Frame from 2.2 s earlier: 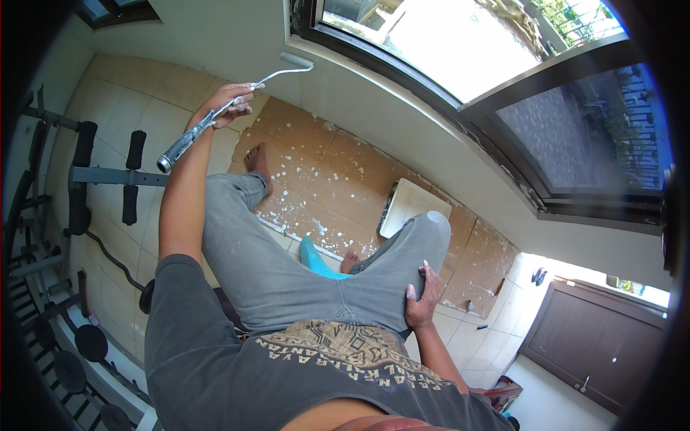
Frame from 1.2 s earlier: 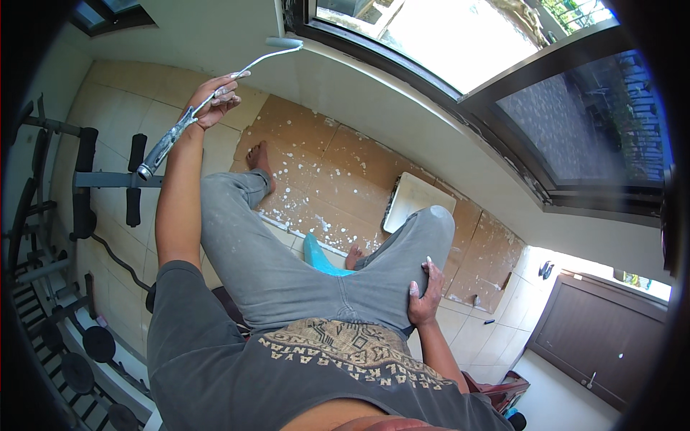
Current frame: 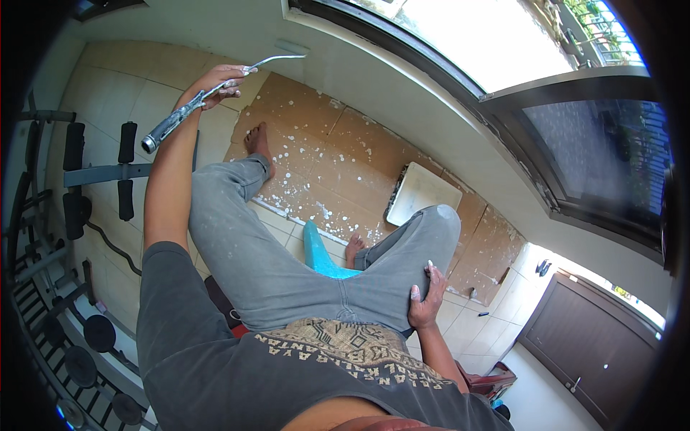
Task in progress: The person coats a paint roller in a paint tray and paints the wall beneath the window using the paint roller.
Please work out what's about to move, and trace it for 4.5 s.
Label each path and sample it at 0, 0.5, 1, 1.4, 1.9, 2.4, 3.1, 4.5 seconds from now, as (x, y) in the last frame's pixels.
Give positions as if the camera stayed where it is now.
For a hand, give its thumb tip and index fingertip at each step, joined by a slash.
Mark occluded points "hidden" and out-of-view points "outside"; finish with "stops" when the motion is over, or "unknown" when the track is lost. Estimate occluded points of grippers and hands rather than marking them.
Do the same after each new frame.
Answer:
small paint roller with long handle: (221, 86) (260, 85) (246, 77) (206, 63) (268, 82) (250, 71) (244, 76) (260, 66)
left hand: (243, 71)/(253, 71) (279, 80)/(276, 83) (266, 72)/(266, 74) (235, 50)/(243, 49) (282, 76)/(275, 77) (270, 67)/(271, 71) stops

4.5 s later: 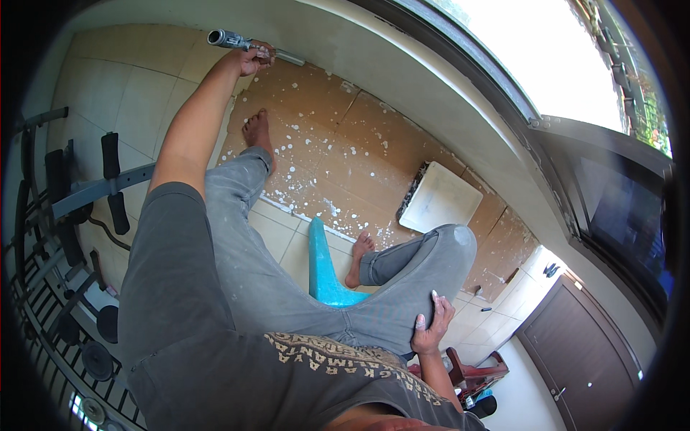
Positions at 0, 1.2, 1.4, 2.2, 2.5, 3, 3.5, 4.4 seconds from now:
small paint roller with long handle: (254, 47) (320, 213) (334, 214) (232, 246) (131, 111) (236, 49) (213, 67) (275, 65)
left hand: (266, 47)/(270, 49) (331, 189)/(341, 184) (340, 181)/(341, 189) (365, 162)/(361, 169) (363, 167)/(356, 168) (361, 168)/(354, 167) (362, 168)/(356, 167) (371, 192)/(362, 186)
right hand: (420, 317)/(436, 296) (374, 335)/(393, 322) (307, 344)/(305, 342) unknown

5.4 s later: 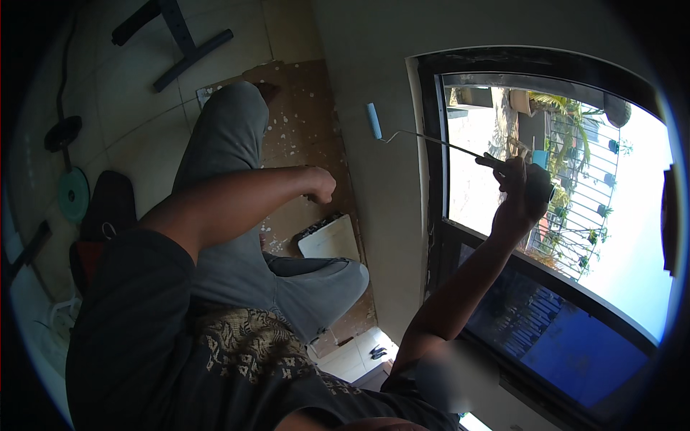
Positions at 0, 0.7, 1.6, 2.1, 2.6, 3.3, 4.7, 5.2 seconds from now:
small paint roller with long handle: (464, 151) (437, 115) (447, 151) (391, 126) (389, 123) (380, 123) (384, 98) (397, 100)
left hand: (326, 200)/(314, 194) (329, 201)/(321, 195) (330, 201)/(323, 197) stops
right hand: (516, 159)/(518, 165) (482, 112)/(480, 118) (505, 157)/(501, 156) (417, 122)/(416, 125) (421, 123)/(421, 123) (404, 116)/(405, 118) (410, 85)/(409, 89) (422, 89)/(421, 93)

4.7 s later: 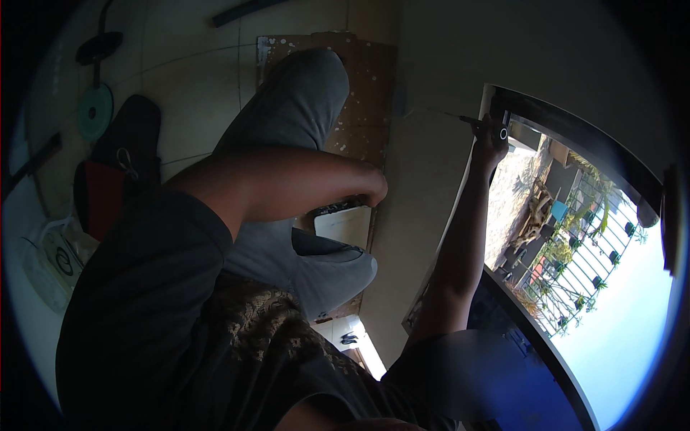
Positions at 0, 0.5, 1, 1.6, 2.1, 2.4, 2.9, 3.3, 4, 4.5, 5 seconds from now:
small paint roller with long handle: (457, 116) (471, 125) (481, 153) (473, 157) (427, 303) (381, 241) (343, 192) (341, 207) (347, 209) (347, 197) (352, 205)
left hand: (366, 202)/(363, 195) (364, 197)/(359, 191) (364, 196)/(358, 187) (369, 196)/(363, 186) (395, 193)/(379, 184) (399, 213)/(377, 219) (357, 186)/(350, 187) (353, 198)/(345, 197) (356, 206)/(348, 200) (344, 198)/(345, 193) (349, 202)/(350, 199)
right hand: (487, 115)/(483, 118) (498, 125)/(495, 128) (508, 167)/(506, 166) (500, 174)/(499, 174) (426, 357)/(428, 352) (368, 285)/(376, 287) (470, 199)/(508, 190) (481, 158)/(514, 136) (491, 131)/(519, 123) (485, 160)/(504, 147) unknown

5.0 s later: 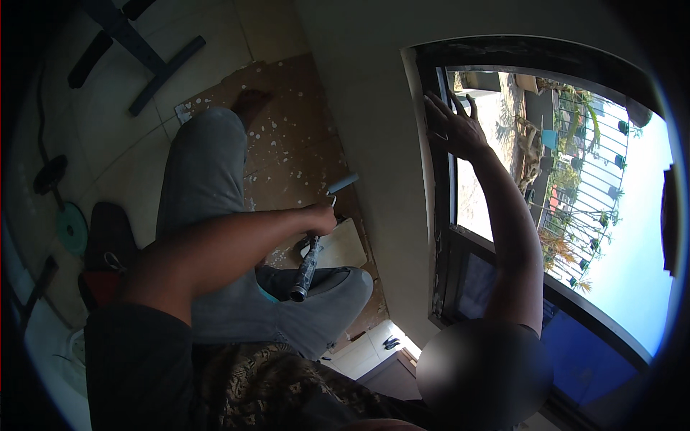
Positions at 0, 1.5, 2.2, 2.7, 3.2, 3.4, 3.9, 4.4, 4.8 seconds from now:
small paint roller with long handle: (319, 233) (303, 197) (292, 237) (294, 229) (302, 230) (303, 225) (312, 232) (309, 231) (305, 227)
left hand: (314, 231)/(315, 227) (320, 200)/(315, 206) (325, 233)/(332, 235) (327, 223)/(335, 225) (331, 221)/(338, 220) (334, 216)/(343, 213) (345, 222)/(350, 216) (343, 221)/(349, 215) (337, 219)/(344, 215)

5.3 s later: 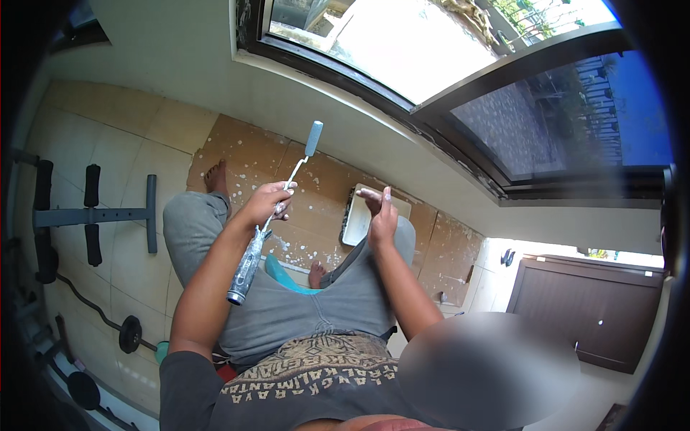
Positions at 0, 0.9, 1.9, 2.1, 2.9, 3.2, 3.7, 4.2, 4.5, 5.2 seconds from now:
small paint roller with long handle: (274, 211) (271, 213) (299, 221) (303, 224) (245, 164) (236, 131) (254, 97) (276, 91) (303, 110) (255, 109)
left hand: (292, 191)/(298, 188) (286, 197)/(296, 201) (307, 209)/(302, 215) (303, 208)/(294, 206) (214, 159)/(215, 159) (199, 165)/(205, 160) (201, 158)/(212, 149) (206, 153)/(223, 143) (210, 152)/(229, 143) (197, 158)/(218, 147)
right hand: (390, 189)/(363, 192) (329, 208)/(326, 222) (328, 215)/(317, 234) (314, 234)/(309, 254) (241, 158)/(241, 161) (238, 120)/(238, 124) (266, 76)/(267, 77) (299, 67)/(297, 76) (348, 97)/(336, 109) (266, 94)/(266, 99)

